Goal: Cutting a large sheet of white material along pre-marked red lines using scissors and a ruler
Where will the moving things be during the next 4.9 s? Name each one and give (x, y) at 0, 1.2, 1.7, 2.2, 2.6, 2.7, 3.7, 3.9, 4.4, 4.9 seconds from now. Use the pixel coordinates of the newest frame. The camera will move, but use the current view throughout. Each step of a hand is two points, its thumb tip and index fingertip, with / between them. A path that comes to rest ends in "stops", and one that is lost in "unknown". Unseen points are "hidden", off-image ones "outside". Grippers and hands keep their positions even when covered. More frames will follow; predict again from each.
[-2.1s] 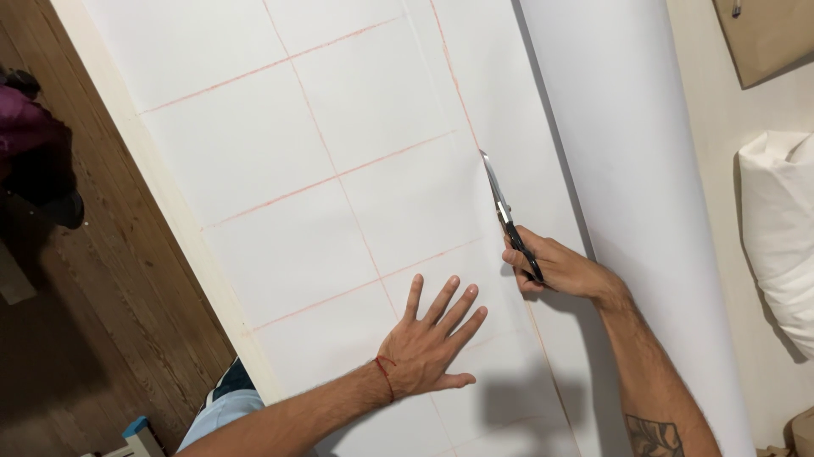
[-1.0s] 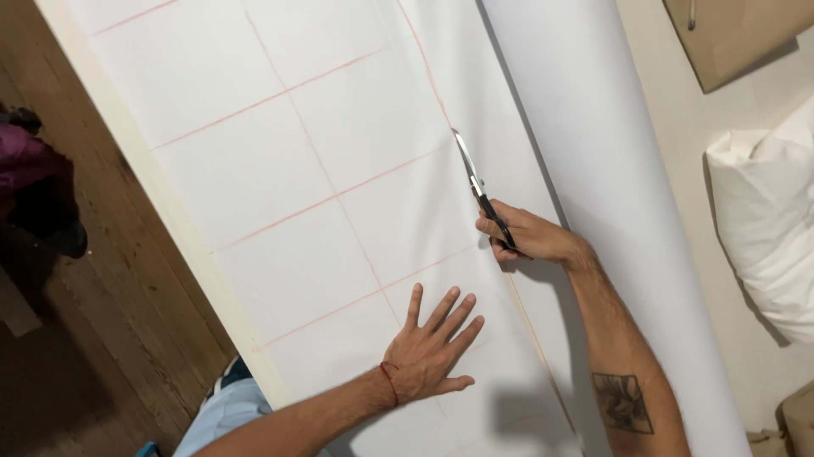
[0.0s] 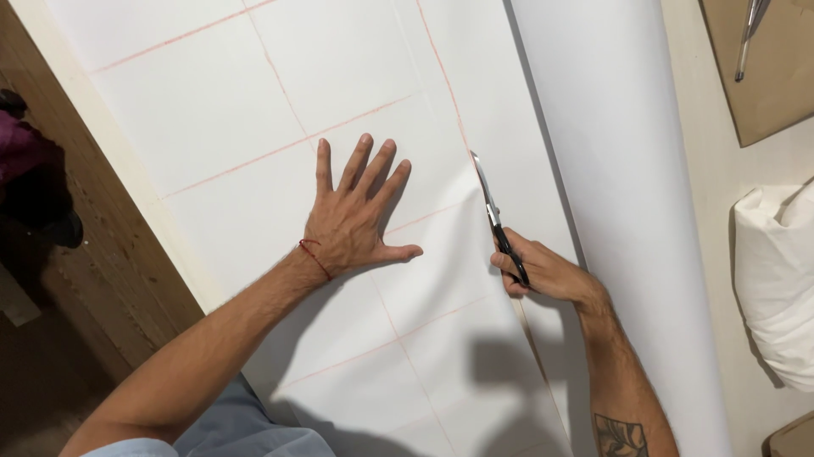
black-handled scissors: (496, 221) (482, 172) (475, 149) (467, 125) (461, 108) (460, 103) (439, 41) (434, 31) (433, 32) (433, 41)
left hand: (425, 255)/(410, 165) (423, 249)/(409, 163) (420, 247)/(409, 163) (420, 243)/(408, 161) (418, 241)/(407, 159) (416, 241)/(407, 159) (377, 227)/(391, 154) (372, 222)/(388, 153) (293, 56)/outside (284, 55)/outside
right hand: (489, 256)/(495, 266) (473, 206)/(483, 220) (461, 180)/(472, 198) (452, 156)/(466, 177) (449, 143)/(463, 162) (448, 137)/(462, 159) (424, 73)/(440, 101) (418, 60)/(435, 90) (423, 64)/(448, 83) (422, 74)/(436, 98)

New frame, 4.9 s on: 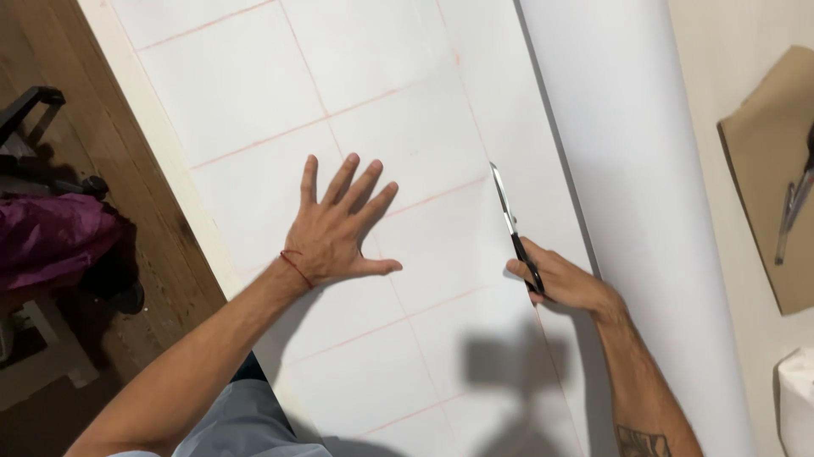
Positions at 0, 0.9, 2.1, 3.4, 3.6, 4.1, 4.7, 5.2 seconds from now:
black-handled scissors: (513, 230) (503, 198) (487, 142) (468, 86) (464, 75) (455, 47) (441, 8) outside
right hand: (506, 262)/(513, 272) (496, 230)/(506, 243) (482, 175)/(490, 192) (461, 117)/(482, 131) (458, 107)/(479, 121) (447, 80)/(470, 96) (433, 40)/(456, 60) outside/(445, 24)

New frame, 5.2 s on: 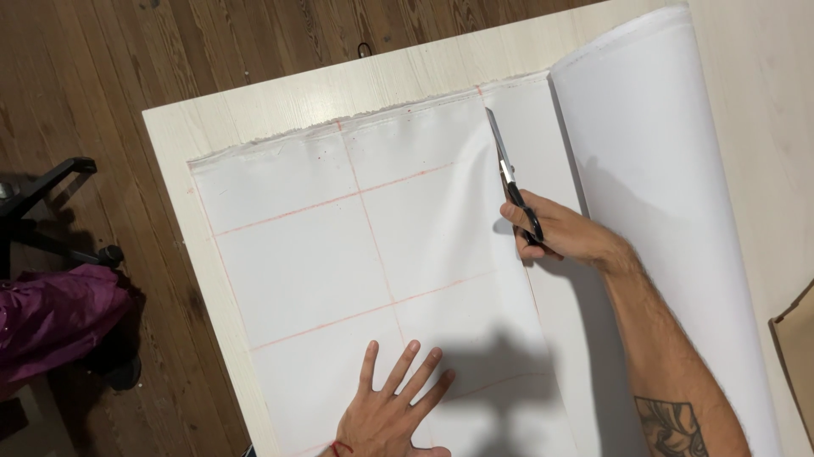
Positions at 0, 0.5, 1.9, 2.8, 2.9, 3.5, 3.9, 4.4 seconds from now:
black-handled scissors: (509, 179) (494, 127) outside (124, 254) (129, 250) (140, 241) (142, 239) (160, 237)
left hand: outside/(452, 374) (434, 412)/(449, 374) (397, 397)/(411, 319) (180, 212)/(191, 201) (180, 211)/(185, 202) (176, 205)/(187, 206) (174, 206)/(188, 209) (161, 197)/(178, 204)
right hand: (500, 207)/(519, 226) (483, 160)/(503, 178) outside (69, 249)/(51, 253) (76, 242)/(60, 245) (89, 229)/(86, 236) (83, 224)/(86, 232) (104, 218)/(102, 232)

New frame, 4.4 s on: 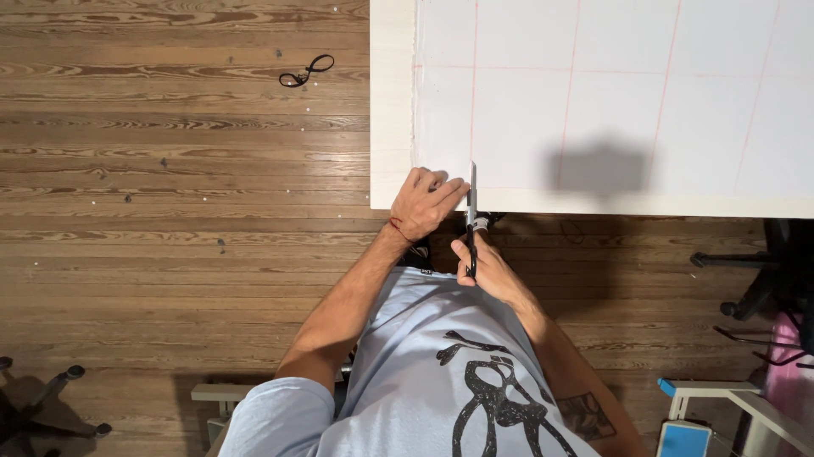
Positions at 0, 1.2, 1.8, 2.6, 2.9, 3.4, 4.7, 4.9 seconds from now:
black-handled scissors: (472, 218) (472, 184) (472, 169) (473, 147) (473, 129) (474, 104) (478, 30) (478, 20)
left hand: (461, 192)/(464, 189) (459, 198)/(461, 192) (465, 200)/(459, 191) (470, 218)/(465, 190) stops
right hand: (453, 241)/(454, 254) (455, 199)/(454, 210) (453, 180)/(453, 200) (453, 158)/(456, 179) (453, 142)/(456, 163) (453, 116)/(458, 138) (456, 43)/(462, 72) (457, 32)/(463, 62)

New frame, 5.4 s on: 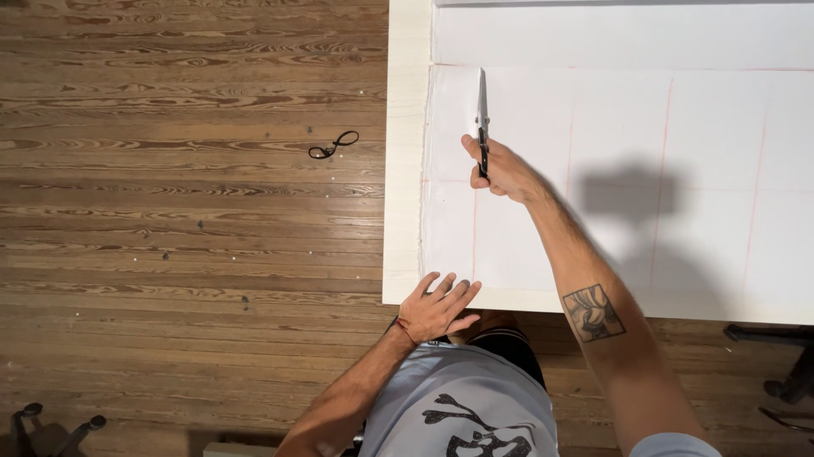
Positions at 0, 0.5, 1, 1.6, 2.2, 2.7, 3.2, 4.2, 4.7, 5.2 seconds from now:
black-handled scissors: (483, 123) (483, 118) (482, 137) (517, 309) outside outside outside outside outside outside
narrow white offcut strip: (449, 178) (449, 178) (449, 178) (426, 197) (763, 317) outside outside outside outside outside
left hand: (479, 313)/(479, 284) (476, 307)/(478, 285) (471, 310)/(473, 285) (428, 298)/(435, 292) outside outside outside outside outside outside
right hand: (464, 133)/(472, 154) (462, 126)/(469, 147) (462, 141)/(467, 162) (510, 324)/(497, 331) (804, 421)/outside outside outside outside outside outside

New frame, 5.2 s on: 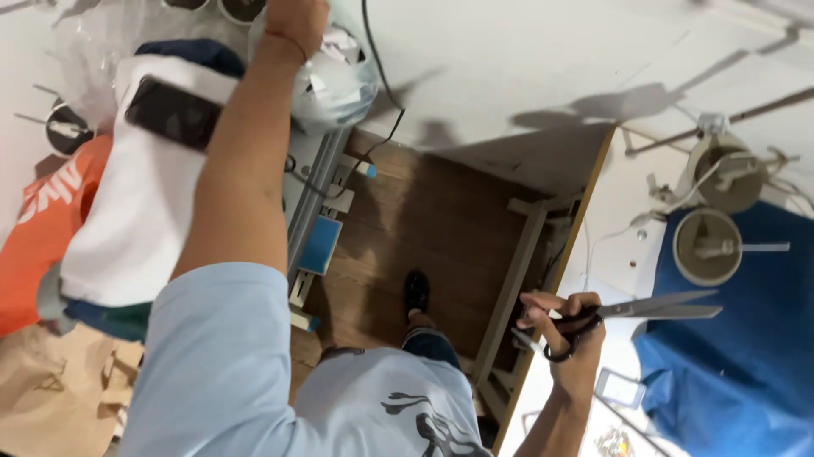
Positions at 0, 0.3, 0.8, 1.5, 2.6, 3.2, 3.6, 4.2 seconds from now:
black-handled scissors: (610, 311) (622, 282) (499, 273) outside outside outside outside outside
narrow white offcut strip: (333, 111) (330, 50) hidden hidden hidden hidden hidden hidden
left hand: (328, 11)/(328, 7) (319, 66)/(321, 64) (305, 91)/(311, 82) outside outside outside outside outside
right hand: (535, 309)/(570, 313) (544, 289)/(580, 290) (464, 342)/(480, 304) outside outside outside outside outside

